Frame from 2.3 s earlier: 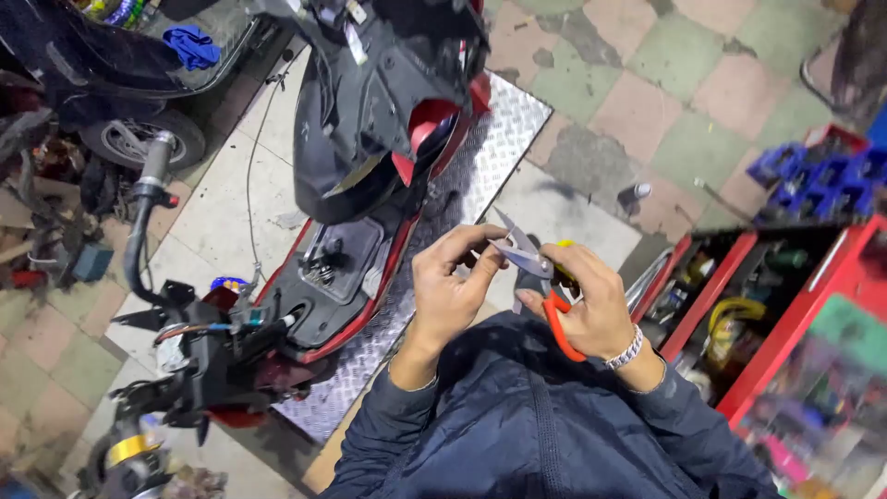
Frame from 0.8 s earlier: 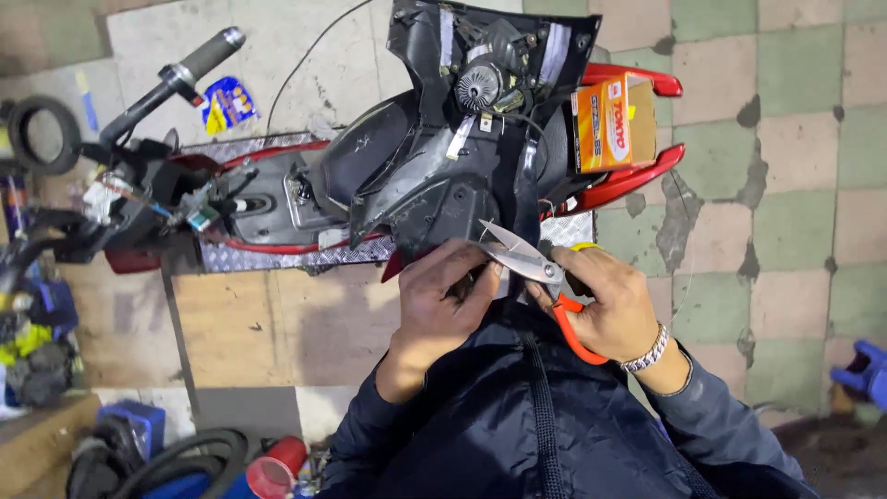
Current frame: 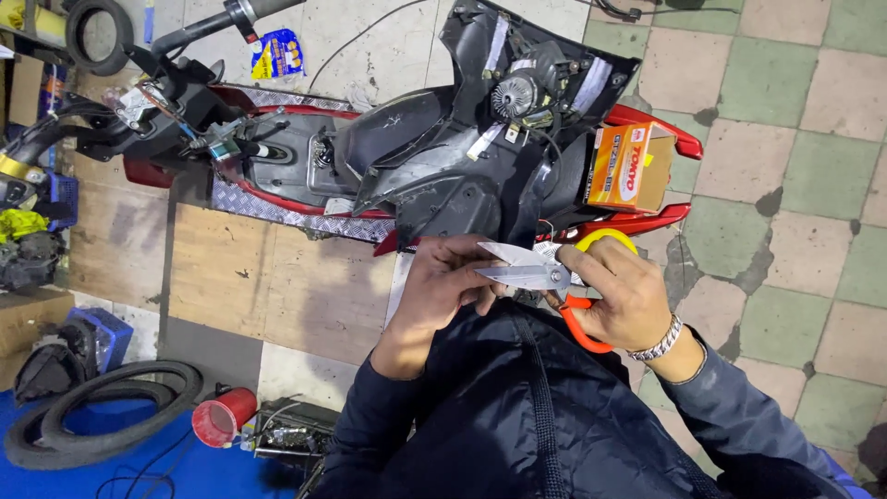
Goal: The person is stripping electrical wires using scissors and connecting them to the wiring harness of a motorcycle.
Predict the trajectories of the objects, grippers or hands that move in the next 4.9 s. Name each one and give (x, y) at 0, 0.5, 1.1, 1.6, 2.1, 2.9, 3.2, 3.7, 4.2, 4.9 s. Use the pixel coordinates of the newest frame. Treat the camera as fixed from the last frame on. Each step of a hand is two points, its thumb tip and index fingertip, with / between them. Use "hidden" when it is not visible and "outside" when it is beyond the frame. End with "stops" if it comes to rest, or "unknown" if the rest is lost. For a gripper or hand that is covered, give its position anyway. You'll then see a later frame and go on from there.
scissors with orange and yellow handles: (565, 280) (493, 277) (429, 228) (440, 170) (452, 185) (458, 175) (462, 166) (494, 209) (587, 200) (538, 159)
short thin light wire: (463, 258) (460, 273) (420, 227) (399, 203) (468, 210) (427, 181) (427, 185) (431, 176) (437, 164) (434, 152)
black headlight cable: (553, 141) (553, 141) (553, 141) (553, 141) (551, 136) (553, 143) (553, 143) (553, 143) (523, 141) (562, 106)
left hand: (499, 270)/(503, 265) (449, 253)/(454, 249) (370, 185)/(382, 180) (407, 195)/(408, 194) (461, 162)/(468, 156) (416, 153)/(414, 138) (419, 153)/(419, 138) (464, 151)/(445, 125) (503, 119)/(499, 120) (522, 85)/(524, 82)
right hand: (549, 294)/(561, 261) (469, 277)/(485, 252) (404, 242)/(426, 217) (407, 204)/(444, 169) (545, 141)/(542, 130) (444, 209)/(442, 200) (446, 200)/(461, 178) (499, 256)/(520, 205) (557, 209)/(571, 184) (516, 179)/(548, 149)

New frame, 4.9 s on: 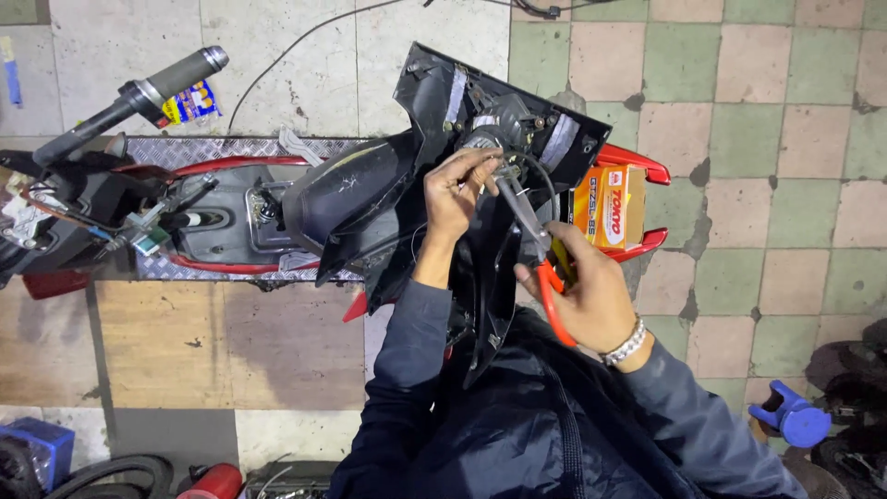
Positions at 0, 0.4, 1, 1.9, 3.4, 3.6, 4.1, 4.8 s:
scissors with orange and yellow handles: (542, 256) (530, 209) (535, 208) (538, 208) (547, 265) (518, 283) (459, 247) (457, 252)
short thin light wire: (414, 241) (407, 234) (407, 233) (404, 235) (400, 227) (408, 227) (422, 229) (445, 261)
black headlight cable: (535, 164) (555, 165) (554, 172) (553, 174) (534, 184) (538, 177) (542, 182) (542, 182)
left hand: (497, 158)/(499, 155) (500, 162)/(497, 156) (497, 166)/(495, 161) (502, 167)/(497, 164) (491, 171)/(486, 166) (470, 171)/(468, 158) (412, 236)/(407, 230) (447, 241)/(446, 239)
right hand: (518, 273)/(544, 234) (521, 234)/(546, 196) (521, 219)/(545, 194) (522, 213)/(545, 192) (538, 291)/(550, 249) (522, 314)/(529, 267) (445, 283)/(468, 235) (453, 271)/(459, 235)

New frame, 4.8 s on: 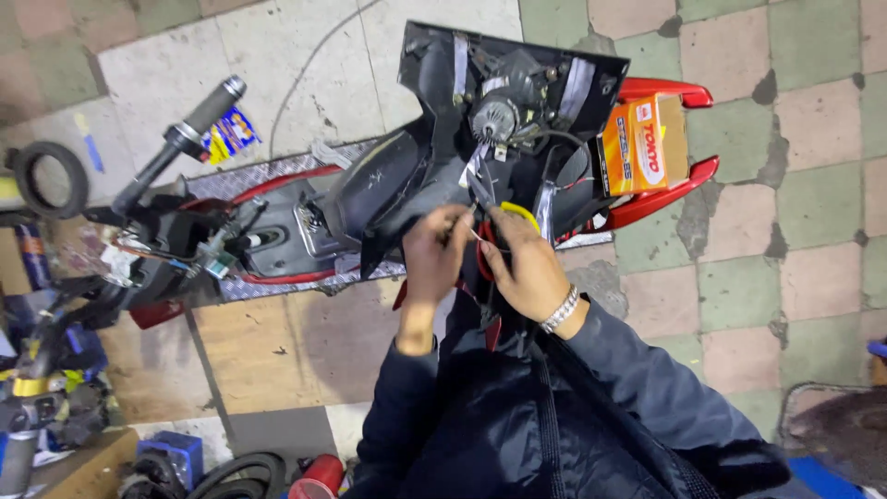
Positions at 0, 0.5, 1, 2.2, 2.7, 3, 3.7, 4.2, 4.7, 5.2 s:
short thin light wire: (475, 236) (527, 200) (530, 156) (523, 143) (520, 144) (521, 150) stops
black headlight cable: (564, 136) (564, 136) (558, 141) (537, 140) (535, 138) (533, 145) (537, 148) (538, 154) (528, 149) (531, 147)
left hand: (474, 216)/(473, 214) (522, 184)/(523, 179) (518, 138)/(523, 133) (517, 141)/(517, 133) (517, 145)/(518, 138) (519, 151)/(519, 144) (518, 153)/(521, 147) (514, 158)/(518, 152) (513, 159)/(515, 150) (515, 165)/(514, 158)
right hand: (485, 244)/(484, 208) (528, 209)/(527, 191) (551, 187)/(545, 161) (537, 144)/(530, 136) (527, 147)/(522, 138) (529, 149)/(527, 144) (535, 150)/(533, 148) (526, 157)/(525, 151) (528, 165)/(530, 167) (523, 153)/(527, 152)

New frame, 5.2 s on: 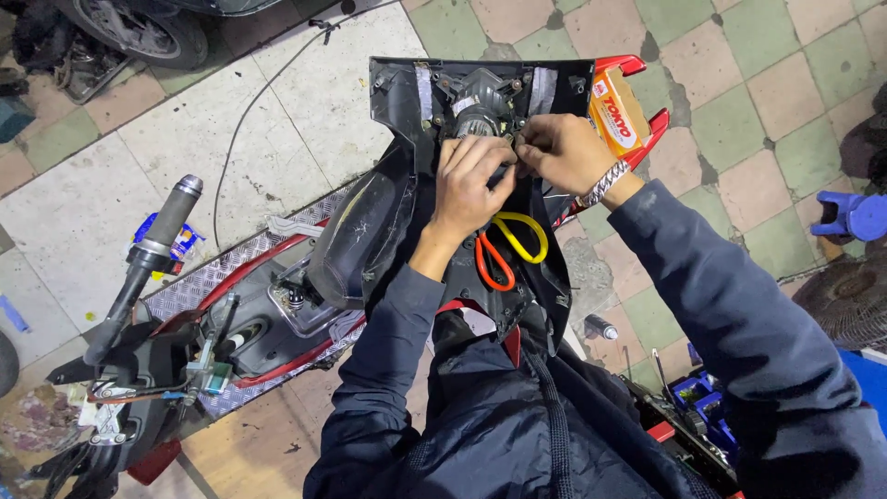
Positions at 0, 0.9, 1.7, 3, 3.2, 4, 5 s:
short thin light wire: (518, 155) (540, 192) (527, 188) (536, 196) (535, 197) (528, 193) (516, 159)
right hand: (519, 152)/(520, 150) (535, 161)/(537, 158) (526, 156)/(528, 152) stops

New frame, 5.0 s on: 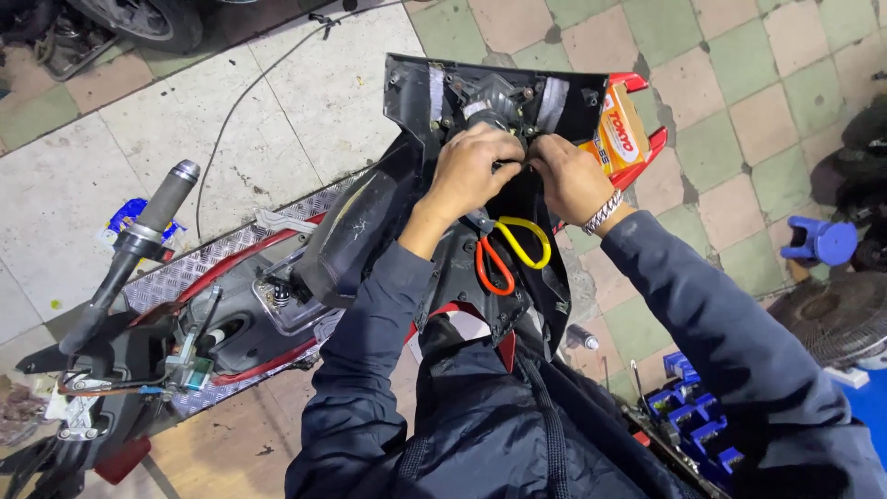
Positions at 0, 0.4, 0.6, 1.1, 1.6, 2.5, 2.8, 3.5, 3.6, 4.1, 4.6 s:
black headlight cable: (528, 159) (528, 152) (527, 153) (527, 145) (533, 136) stops
left hand: (518, 166)/(523, 158) (520, 167)/(524, 156) (524, 167)/(522, 153) (531, 152)/(522, 144) (524, 146)/(515, 140) (527, 143)/(522, 140) (520, 147)/(522, 145) (523, 156)/(517, 144) (521, 156)/(516, 145) (522, 152)/(519, 144) (513, 149)/(512, 143)
right hand: (533, 161)/(532, 161) (533, 159)/(532, 159) (533, 160)/(533, 158) (529, 155)/(530, 151) (526, 158)/(530, 148) (528, 155)/(523, 144) (527, 159)/(525, 145) (520, 161)/(520, 146) (521, 159)/(520, 145) (523, 156)/(529, 138) (521, 153)/(520, 147)

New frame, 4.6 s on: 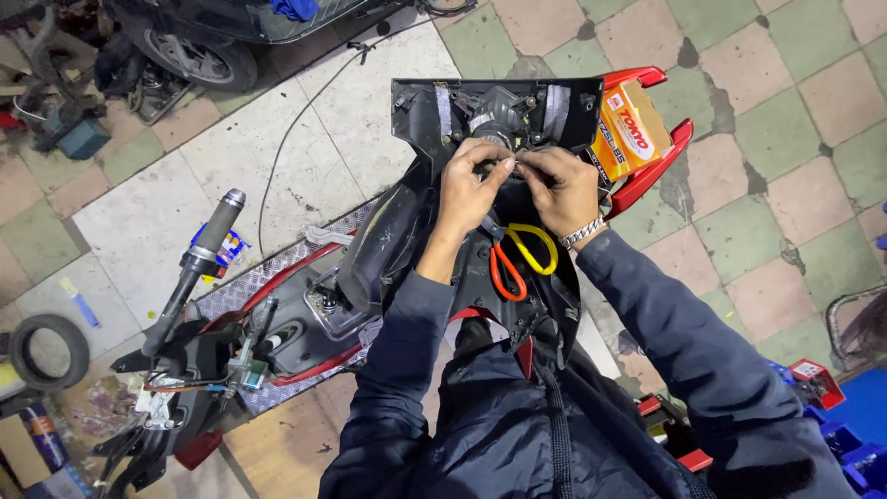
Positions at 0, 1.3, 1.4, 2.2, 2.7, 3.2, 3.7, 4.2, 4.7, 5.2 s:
short thin light wire: (516, 164) (525, 178) stops
black headlight cable: (534, 150) (544, 164) (544, 163) (542, 166) stops
left hand: (510, 159)/(510, 153) (520, 178)/(521, 177) (521, 179)/(522, 177) (521, 182)/(523, 179) (522, 179)/(516, 180) (506, 189)/(513, 188) (518, 188)/(518, 179) (512, 192)/(510, 197) (521, 191)/(521, 182) (517, 193)/(507, 184)
right hand: (518, 162)/(516, 157) (533, 180)/(528, 174) (533, 179)/(528, 172) (525, 184)/(525, 179) (523, 186)/(524, 178) (524, 188)/(520, 179) (526, 188)/(523, 180) (525, 191)/(519, 183) (527, 189)/(522, 181) (530, 188)/(523, 176)

